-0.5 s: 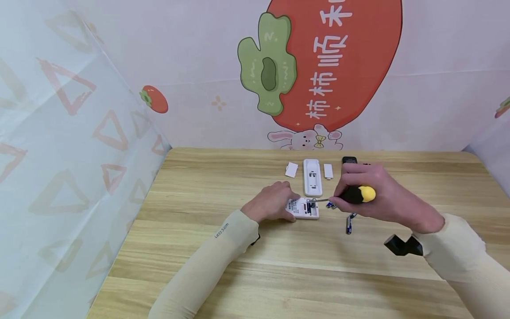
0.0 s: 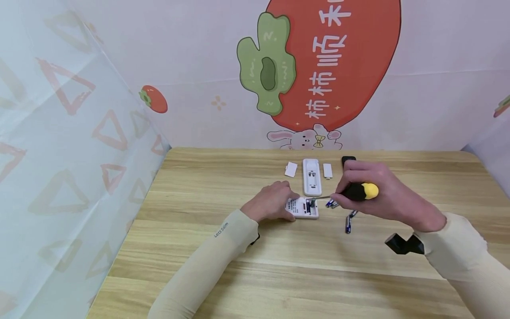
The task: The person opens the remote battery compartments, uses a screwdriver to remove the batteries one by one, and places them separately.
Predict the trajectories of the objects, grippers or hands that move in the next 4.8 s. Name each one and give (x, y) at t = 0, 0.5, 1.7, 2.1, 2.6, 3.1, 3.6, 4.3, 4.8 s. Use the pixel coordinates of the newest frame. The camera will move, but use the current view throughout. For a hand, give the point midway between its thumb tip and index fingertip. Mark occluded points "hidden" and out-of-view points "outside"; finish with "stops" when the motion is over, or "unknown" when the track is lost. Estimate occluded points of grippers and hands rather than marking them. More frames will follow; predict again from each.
black and yellow screwdriver: (343, 194) (339, 192) (348, 185) (368, 181) (394, 182) (398, 199) (397, 213) (401, 221) (401, 227)
right hand: (335, 204) (330, 199) (340, 194) (357, 186) (386, 182) (384, 192) (382, 210) (385, 223) (384, 225)

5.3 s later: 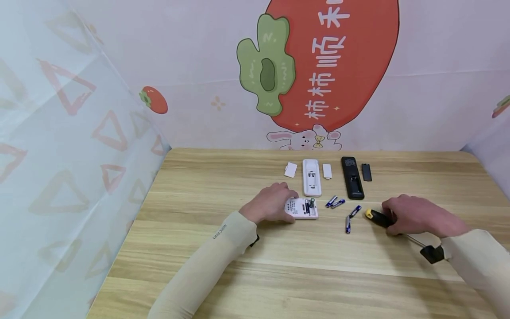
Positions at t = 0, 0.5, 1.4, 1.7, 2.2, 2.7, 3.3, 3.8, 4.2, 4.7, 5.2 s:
black and yellow screwdriver: (399, 230) (399, 231) (399, 232) (399, 232) (399, 232) (399, 232) (399, 232) (399, 231) (404, 222) (398, 211) (383, 199)
white remote with printed label: (296, 208) (295, 208) (306, 212) (308, 212) (311, 212) (304, 216) (295, 215) stops
green battery: (312, 204) (312, 204) (322, 208) (320, 205) (312, 201) (307, 203) stops
dark battery: (308, 208) (308, 208) (319, 212) (322, 210) (320, 212) (318, 215) (308, 216) stops
left hand: (294, 211) (289, 212) (300, 217) (303, 217) (304, 218) (299, 222) (290, 217) stops
right hand: (386, 230) (383, 228) (381, 230) (381, 230) (380, 231) (380, 230) (381, 230) (384, 229) (388, 222) (383, 209) (371, 196)

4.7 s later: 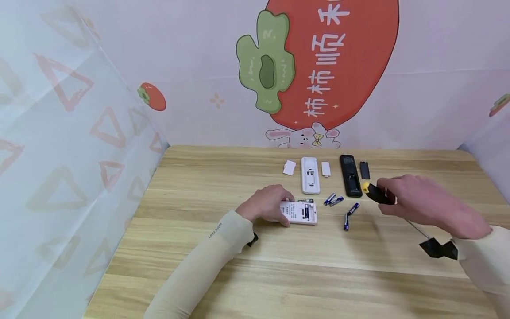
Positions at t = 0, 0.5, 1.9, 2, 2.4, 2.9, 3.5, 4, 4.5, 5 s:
black and yellow screwdriver: (396, 208) (382, 196) (331, 178) (331, 178) (329, 180) (328, 183) (338, 179) (348, 177) (350, 173) (350, 170)
right hand: (381, 206) (369, 193) (332, 176) (331, 177) (328, 179) (325, 179) (336, 174) (346, 172) (349, 164) (351, 160)

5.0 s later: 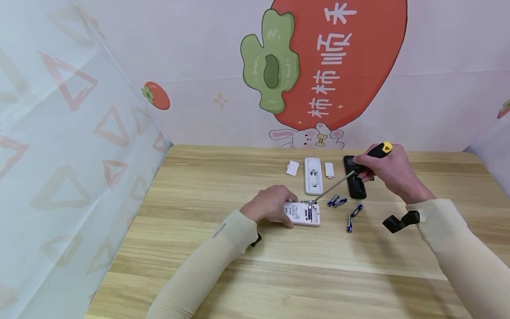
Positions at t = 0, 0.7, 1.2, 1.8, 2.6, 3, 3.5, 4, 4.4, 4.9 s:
black and yellow screwdriver: (355, 171) (356, 172) (355, 173) (353, 172) (353, 169) (353, 169) (352, 173) (343, 181) (341, 177) (333, 164)
right hand: (355, 161) (355, 162) (355, 162) (352, 162) (356, 155) (357, 156) (348, 167) (339, 180) (336, 172) (329, 149)

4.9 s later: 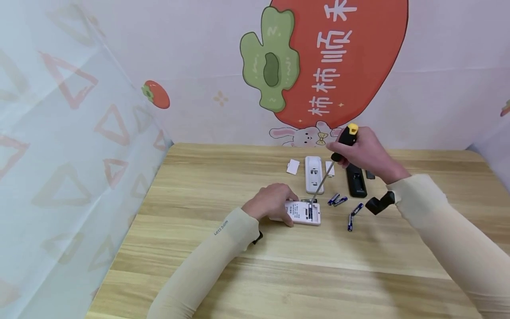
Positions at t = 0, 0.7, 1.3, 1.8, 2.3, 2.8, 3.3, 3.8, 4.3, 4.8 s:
black and yellow screwdriver: (333, 162) (329, 157) (324, 155) (324, 154) (323, 156) (327, 159) (330, 155) (331, 157) (334, 159) (339, 159)
right hand: (329, 147) (328, 141) (321, 139) (321, 138) (320, 139) (325, 141) (324, 133) (326, 137) (329, 139) (330, 133)

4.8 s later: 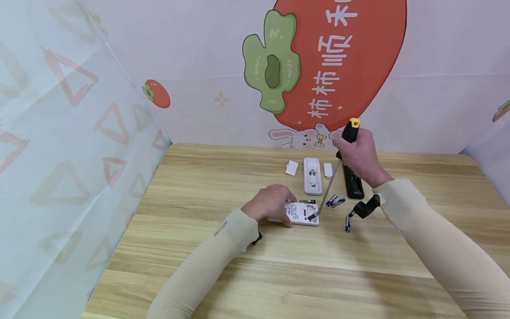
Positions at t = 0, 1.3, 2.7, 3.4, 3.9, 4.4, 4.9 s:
black and yellow screwdriver: (339, 160) (350, 164) (394, 218) (387, 224) stops
white remote with printed label: (296, 213) (296, 212) (296, 212) (296, 212) (296, 209) (289, 193) (285, 184)
dark battery: (312, 216) (310, 212) (310, 212) (310, 212) (311, 209) (303, 192) (298, 185)
left hand: (291, 216) (291, 215) (289, 216) (288, 217) (289, 213) (282, 196) (277, 183)
right hand: (329, 134) (346, 147) (382, 200) (377, 204) unknown

